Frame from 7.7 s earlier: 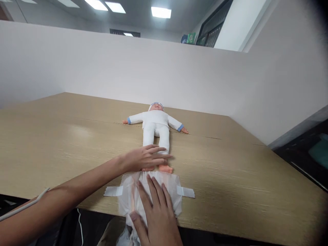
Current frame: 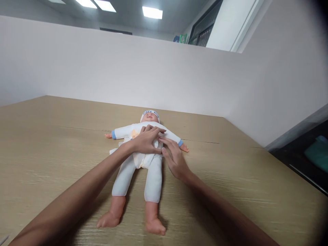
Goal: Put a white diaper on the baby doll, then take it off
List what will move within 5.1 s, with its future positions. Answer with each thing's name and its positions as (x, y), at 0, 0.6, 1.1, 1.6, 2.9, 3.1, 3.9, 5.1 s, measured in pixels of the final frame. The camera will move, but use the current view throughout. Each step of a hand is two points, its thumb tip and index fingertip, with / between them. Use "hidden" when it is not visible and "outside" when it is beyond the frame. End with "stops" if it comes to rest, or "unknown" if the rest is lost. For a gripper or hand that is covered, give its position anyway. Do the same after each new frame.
left hand: (162, 149)/(167, 132) (120, 144)/(116, 144) (120, 142)/(110, 149) (127, 124)/(119, 134) (136, 132)/(134, 133) (133, 131)/(131, 129) (144, 161)/(132, 164) (139, 161)/(129, 154)
right hand: (162, 146)/(157, 139) (153, 140)/(150, 131) (132, 130)/(127, 127) (127, 137)/(134, 144) (144, 132)/(148, 132) (150, 130)/(151, 128) (146, 166)/(151, 172) (152, 162)/(159, 164)

